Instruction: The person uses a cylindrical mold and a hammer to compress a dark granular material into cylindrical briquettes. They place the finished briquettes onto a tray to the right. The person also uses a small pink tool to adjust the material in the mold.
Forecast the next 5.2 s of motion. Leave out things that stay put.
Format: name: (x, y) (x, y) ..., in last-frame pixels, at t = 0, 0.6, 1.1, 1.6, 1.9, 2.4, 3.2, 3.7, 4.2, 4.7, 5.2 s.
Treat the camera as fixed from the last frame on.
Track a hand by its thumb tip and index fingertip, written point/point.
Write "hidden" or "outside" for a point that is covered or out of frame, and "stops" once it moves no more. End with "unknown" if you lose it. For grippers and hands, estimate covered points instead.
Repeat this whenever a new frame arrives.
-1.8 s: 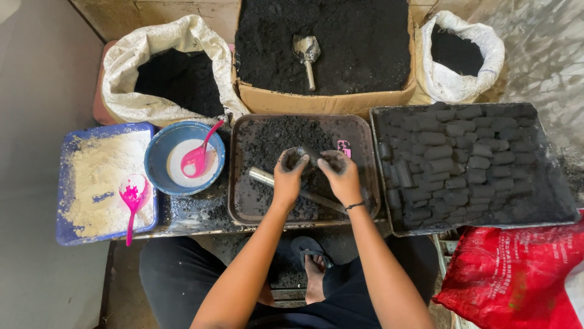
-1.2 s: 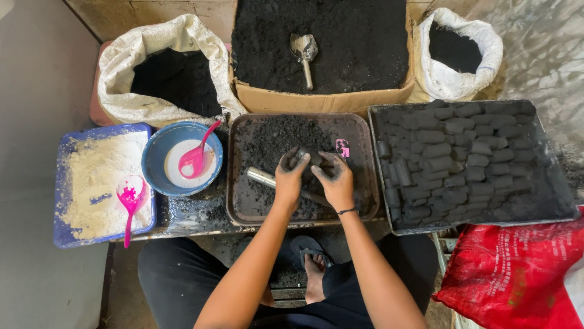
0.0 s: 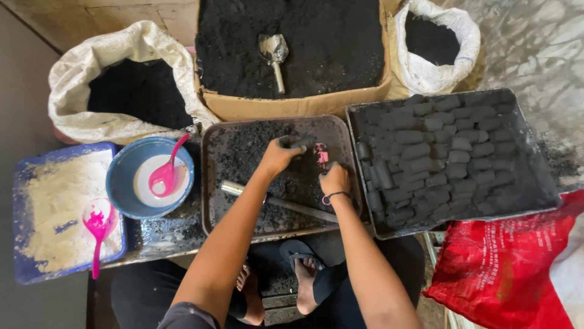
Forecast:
cylindrical charcoal briquette: (297, 145) (304, 138) (312, 138) (316, 142) (319, 140) (319, 141) stops
pink plastic cutting tool: (323, 163) (333, 164) (333, 172) (334, 158) (338, 154) (331, 154) (326, 153) (326, 154) (325, 154) (323, 157) (326, 160)
left hand: (307, 149)/(302, 140) (309, 144)/(305, 133) (315, 144)/(312, 134) (322, 152)/(314, 141) (319, 150)/(320, 135) (319, 151)/(319, 135) (318, 152)/(318, 140) (317, 152)/(318, 140) (319, 152)/(318, 140) (316, 155)/(317, 141) (316, 157)/(316, 138)
right hand: (323, 174)/(327, 172) (335, 173)/(338, 167) (333, 182)/(332, 179) (334, 163)/(336, 158) (337, 159)/(339, 156) (331, 159)/(332, 158) (327, 159)/(329, 161) (327, 159)/(328, 160) (326, 159)/(328, 160) (325, 162)/(326, 163) (327, 163)/(330, 165)

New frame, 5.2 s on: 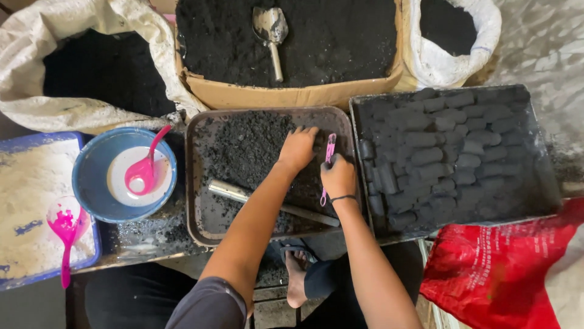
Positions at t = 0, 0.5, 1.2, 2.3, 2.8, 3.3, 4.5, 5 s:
cylindrical charcoal briquette: (318, 140) (316, 138) (308, 152) (302, 176) (307, 178) (304, 182) (385, 220) (415, 222)
pink plastic cutting tool: (328, 163) (327, 176) stops
left hand: (314, 153)/(315, 132) (315, 146)/(314, 129) (310, 163)/(308, 144) (304, 176)/(292, 173) (314, 183)/(303, 181) (304, 170)/(291, 171) (317, 193)/(303, 189) (262, 179)/(260, 178)
right hand: (328, 164)/(330, 165) (318, 180)/(328, 179) (311, 158)/(314, 149) (298, 184)/(303, 163) (303, 189)/(310, 160) (300, 193)/(312, 162) (370, 211)/(400, 201) (401, 217)/(433, 212)

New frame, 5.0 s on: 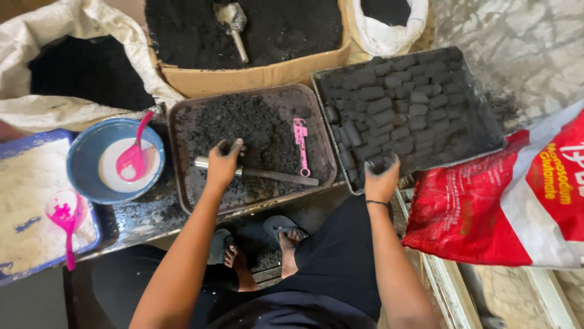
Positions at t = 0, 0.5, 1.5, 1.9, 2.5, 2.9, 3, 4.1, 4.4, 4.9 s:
small charcoal offcut lump: (303, 111) (303, 111) (298, 110) (259, 126) (255, 141) (251, 141) (251, 141) hidden hidden hidden
left hand: (242, 142)/(241, 144) (235, 144)/(234, 145) (232, 168)/(220, 151) (241, 136)/(241, 136) (253, 143)/(254, 142) (250, 143)/(253, 145) (250, 144)/(252, 145) (247, 146)/(246, 139) (247, 149)/(244, 135) (247, 157)/(249, 147)
right hand: (369, 163)/(394, 153) (368, 162)/(394, 155) (295, 123)/(295, 107) (255, 134)/(255, 120) (255, 144)/(252, 136) (254, 145)/(251, 137) (254, 145)/(251, 137) (261, 140)/(259, 137) (257, 140)/(256, 133) (266, 152)/(263, 147)

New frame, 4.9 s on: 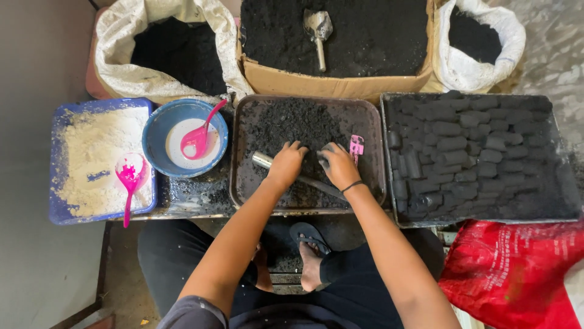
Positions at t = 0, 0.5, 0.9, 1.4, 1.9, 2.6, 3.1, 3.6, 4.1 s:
left hand: (301, 161)/(305, 151) (303, 150)/(296, 142) (305, 150)/(295, 135) (299, 147)/(291, 129) (298, 146)/(292, 128) (299, 145)/(291, 132) (301, 143)/(293, 131) (310, 154)/(304, 131) (310, 153)/(302, 129)
right hand: (322, 161)/(320, 155) (320, 151)/(321, 144) (340, 67)/(345, 52) (286, 56)/(276, 39) (320, 35)/(323, 17) (353, 42)/(354, 35) (322, 112)/(326, 105) (317, 132)/(316, 123) (353, 68)/(359, 50)

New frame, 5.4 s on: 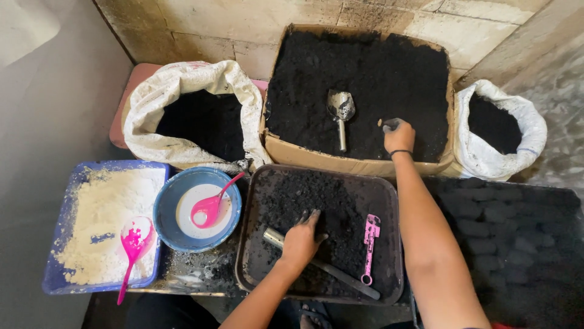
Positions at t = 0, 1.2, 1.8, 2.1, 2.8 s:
right hand: (386, 127)/(386, 123) (379, 121)/(385, 126) (371, 126)/(380, 128) (372, 125)/(380, 126) (382, 129)/(385, 123)

